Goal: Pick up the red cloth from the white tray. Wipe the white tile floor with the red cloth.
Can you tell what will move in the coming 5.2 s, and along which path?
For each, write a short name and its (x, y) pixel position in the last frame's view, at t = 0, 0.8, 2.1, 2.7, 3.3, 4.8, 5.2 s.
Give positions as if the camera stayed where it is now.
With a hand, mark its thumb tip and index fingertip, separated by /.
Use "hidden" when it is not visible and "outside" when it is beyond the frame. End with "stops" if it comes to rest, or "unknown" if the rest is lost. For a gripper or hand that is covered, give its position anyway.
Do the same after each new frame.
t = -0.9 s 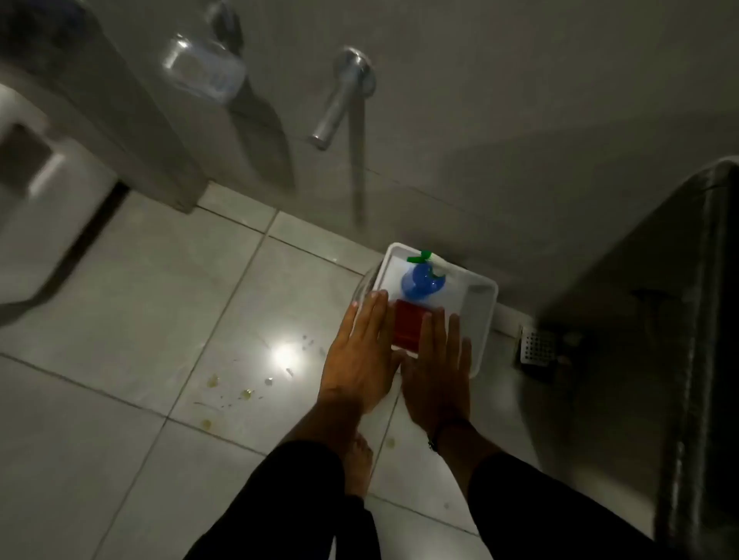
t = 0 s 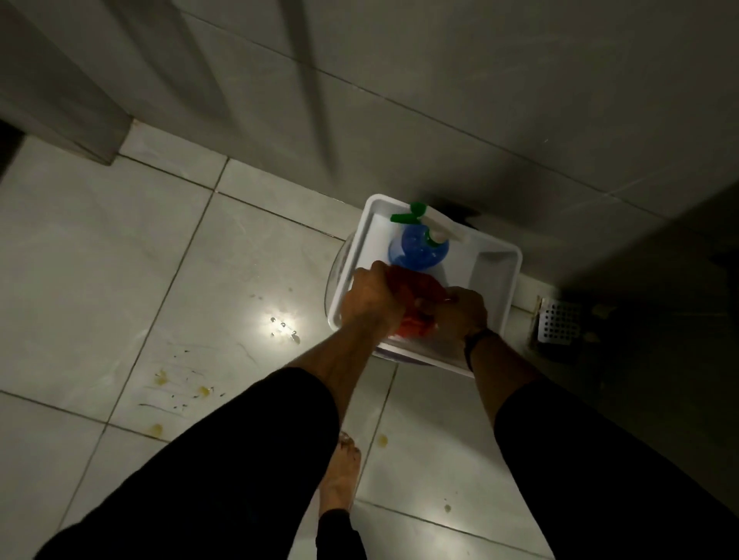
red cloth: (413, 303) (199, 425) (170, 386) (202, 394) (227, 385) (234, 432) (132, 386)
left hand: (404, 278)/(391, 275) (121, 462)/(112, 441) (142, 459)/(109, 456) stops
right hand: (416, 304)/(426, 298) (178, 424)/(182, 413) (169, 416)/(142, 390) (197, 421)/(175, 393) (221, 413)/(204, 385) (235, 446)/(208, 428) (140, 422)/(117, 400)

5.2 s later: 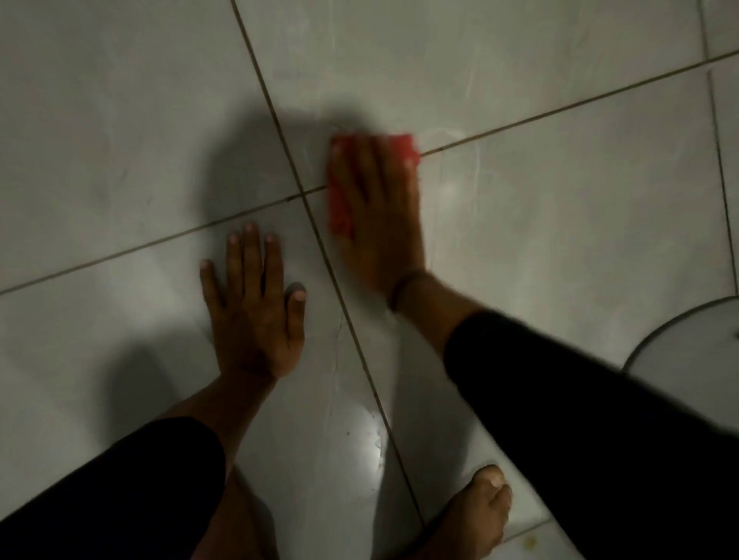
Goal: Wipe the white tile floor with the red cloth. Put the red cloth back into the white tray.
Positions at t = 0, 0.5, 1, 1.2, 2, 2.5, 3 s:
red cloth: (372, 182) (330, 142) (377, 301) (412, 349) outside outside outside
left hand: (291, 286)/(261, 236) (292, 287)/(262, 237) (290, 288)/(261, 237) (292, 289)/(262, 237) outside outside outside
right hand: (337, 238)/(345, 180) (307, 170)/(308, 105) (337, 336)/(348, 285) (393, 367)/(413, 320) outside outside outside

